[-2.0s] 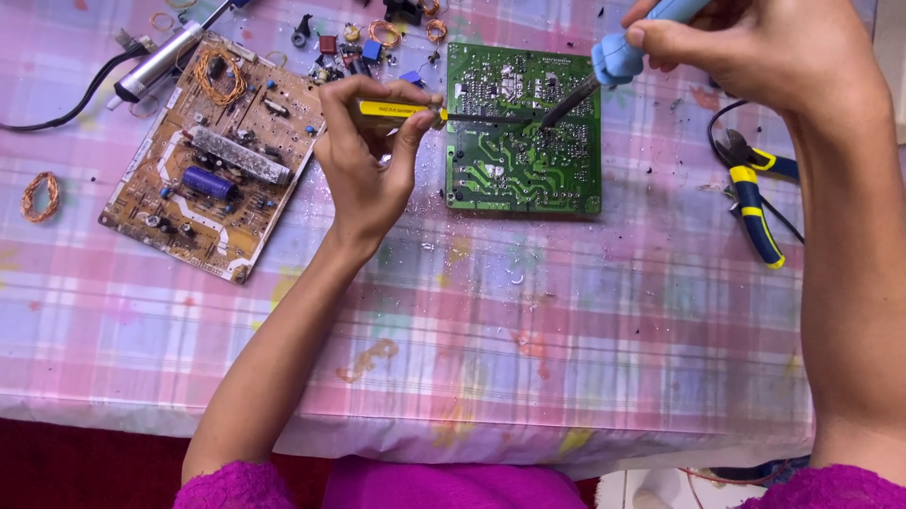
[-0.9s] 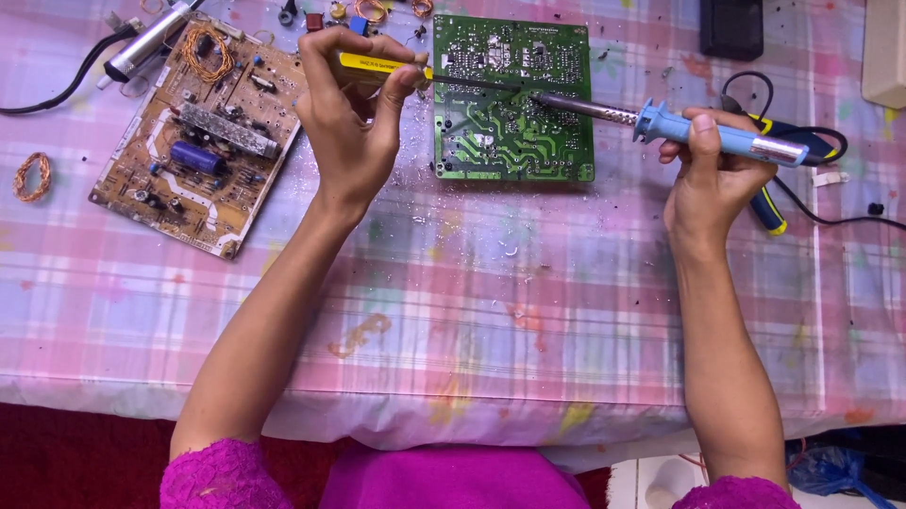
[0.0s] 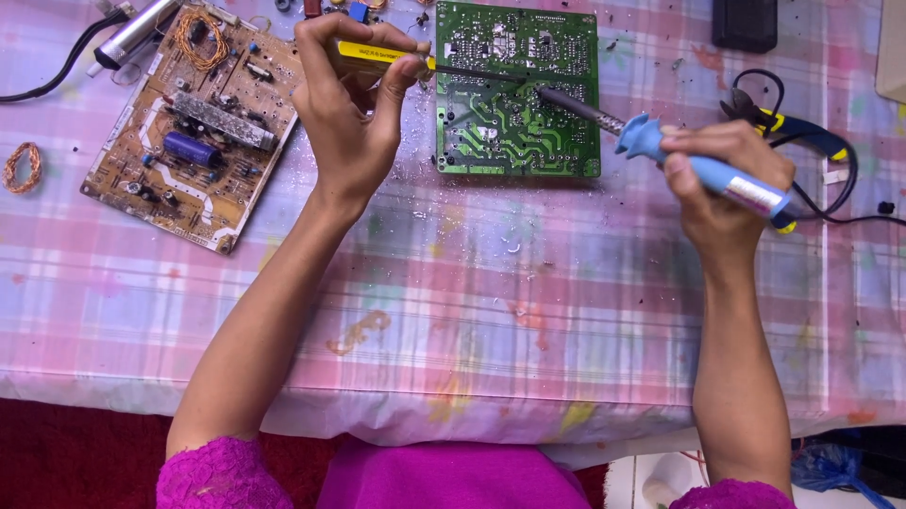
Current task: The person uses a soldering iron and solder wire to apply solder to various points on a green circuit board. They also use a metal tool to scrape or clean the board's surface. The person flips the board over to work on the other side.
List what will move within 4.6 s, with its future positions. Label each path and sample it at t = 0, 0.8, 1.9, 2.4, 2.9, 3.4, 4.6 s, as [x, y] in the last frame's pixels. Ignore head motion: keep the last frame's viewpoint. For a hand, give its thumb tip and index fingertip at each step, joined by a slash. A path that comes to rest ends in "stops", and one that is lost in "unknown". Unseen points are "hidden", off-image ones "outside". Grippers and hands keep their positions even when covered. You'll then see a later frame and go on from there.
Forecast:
light blue soldering iron: [658, 141] [639, 164] [675, 122] [678, 126] [676, 125] [679, 120] [680, 131]
left hand: [414, 51]/[368, 40] [406, 48]/[359, 35] [409, 41]/[361, 30] [403, 42]/[355, 29] [405, 40]/[357, 28] [404, 40]/[356, 29] [399, 34]/[352, 25]
right hand: [670, 147]/[671, 146] [642, 173]/[642, 165] [712, 112]/[702, 124] [715, 118]/[708, 123] [717, 118]/[706, 121] [713, 112]/[704, 116] [709, 135]/[715, 129]

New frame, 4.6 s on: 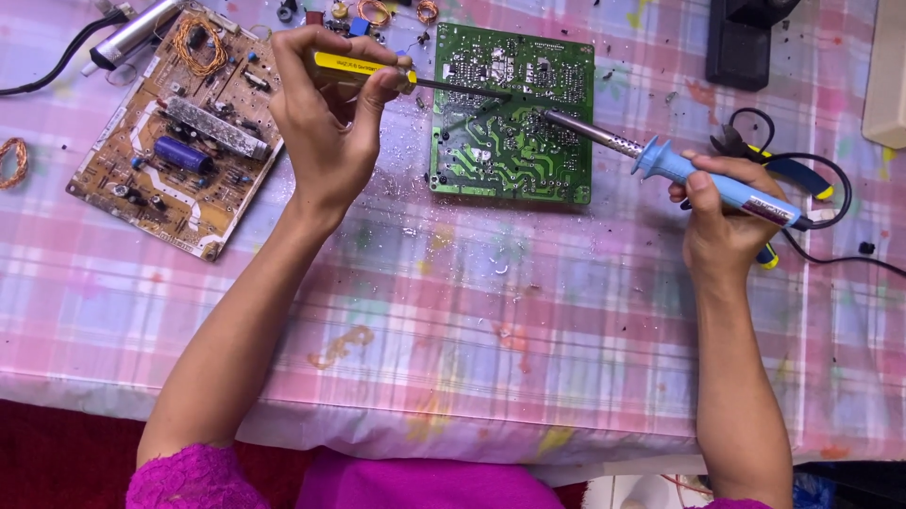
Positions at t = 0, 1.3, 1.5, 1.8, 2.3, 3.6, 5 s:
light blue soldering iron: [668, 165] [667, 157] [661, 148] [672, 147] [666, 153] stops
right hand: [695, 173]/[702, 166] [700, 155]/[704, 155] [702, 145]/[703, 155] [716, 146]/[716, 155] [706, 149]/[705, 156] [706, 145]/[707, 154] [704, 143]/[701, 160]

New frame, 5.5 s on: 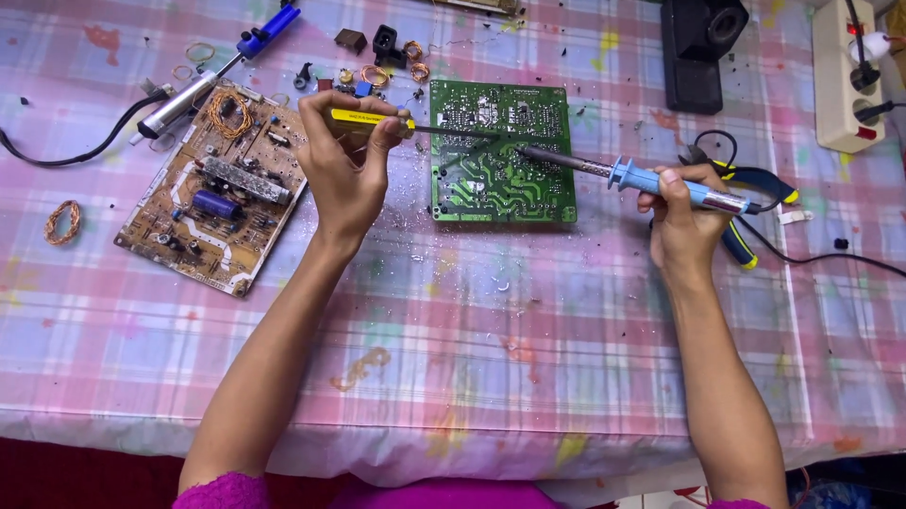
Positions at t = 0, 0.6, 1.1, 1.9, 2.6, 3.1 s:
light blue soldering iron: [634, 177] [638, 176] [642, 171] [638, 176] [589, 75] [564, 64]
right hand: [667, 172]/[668, 180] [669, 167]/[674, 182] [679, 164]/[681, 177] [673, 166]/[678, 181] [590, 50]/[604, 50] [568, 57]/[561, 45]

